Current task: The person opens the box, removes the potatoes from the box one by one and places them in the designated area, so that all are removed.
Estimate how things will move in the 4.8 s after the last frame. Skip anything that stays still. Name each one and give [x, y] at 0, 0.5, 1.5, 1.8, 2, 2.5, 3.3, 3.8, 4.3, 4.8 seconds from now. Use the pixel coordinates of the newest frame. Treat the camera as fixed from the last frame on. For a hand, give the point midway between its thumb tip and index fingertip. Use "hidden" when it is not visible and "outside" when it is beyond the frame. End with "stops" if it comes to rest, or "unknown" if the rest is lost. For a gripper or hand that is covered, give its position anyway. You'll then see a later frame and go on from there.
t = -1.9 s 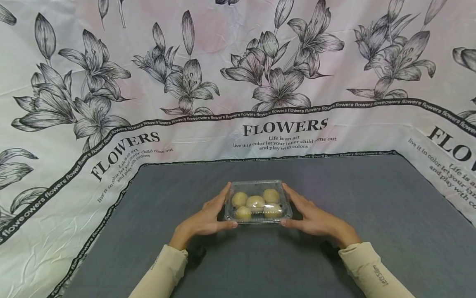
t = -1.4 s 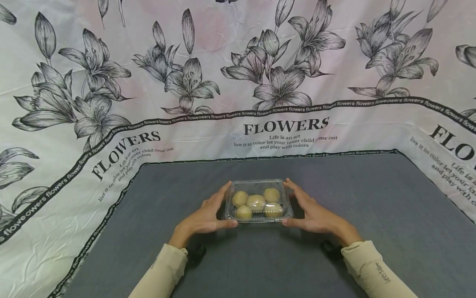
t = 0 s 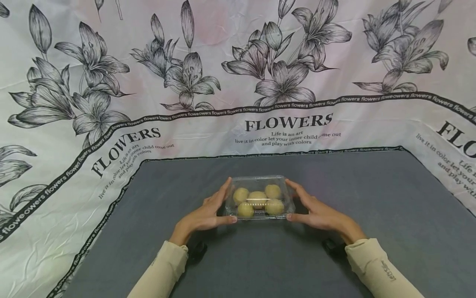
clear plastic clamshell box: [259, 199] [259, 198] [259, 196] [259, 194] [258, 193] stops
right hand: [288, 196] [288, 193] [284, 182] [283, 179] [284, 175] [284, 169] [283, 161] [284, 160] [284, 162] [285, 164]

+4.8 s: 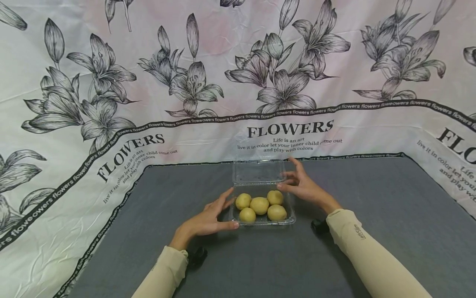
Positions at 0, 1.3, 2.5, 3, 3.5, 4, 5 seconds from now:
right hand: [287, 169] [280, 201] [275, 211] stops

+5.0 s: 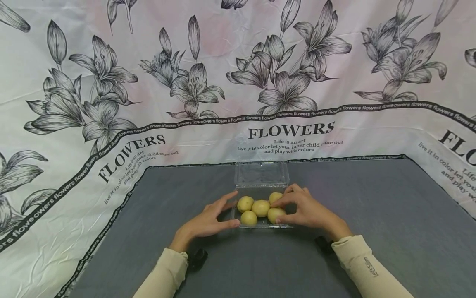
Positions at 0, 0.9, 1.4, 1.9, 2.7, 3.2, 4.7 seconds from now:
small yellow potato: [277, 215] [276, 209] [278, 204] [281, 203] [292, 192] [298, 191] [310, 198]
right hand: [276, 213] [276, 208] [280, 202] [282, 200] [294, 190] [301, 188] [311, 194]

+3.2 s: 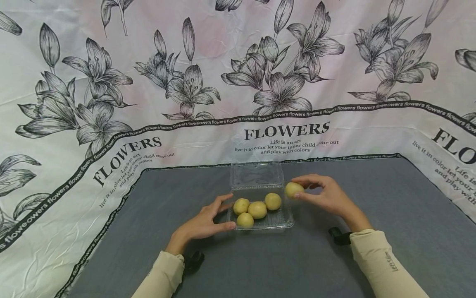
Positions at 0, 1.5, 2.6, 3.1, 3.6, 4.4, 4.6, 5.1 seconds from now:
small yellow potato: [294, 191] [306, 198] stops
right hand: [297, 188] [307, 194] [305, 196] [305, 196] [304, 194] [301, 187] [299, 187] [289, 192]

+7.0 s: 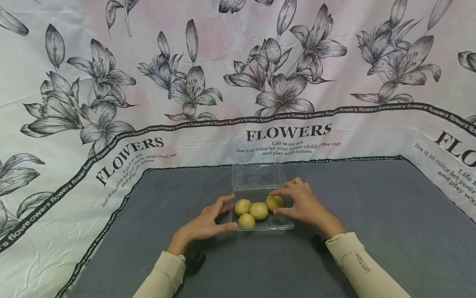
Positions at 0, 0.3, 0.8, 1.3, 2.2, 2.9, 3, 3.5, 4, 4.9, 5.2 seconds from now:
small yellow potato: [274, 203] [275, 203] [275, 206] [275, 206] [275, 207] [275, 206] [275, 206] [276, 205] [276, 204] [280, 200] [283, 197]

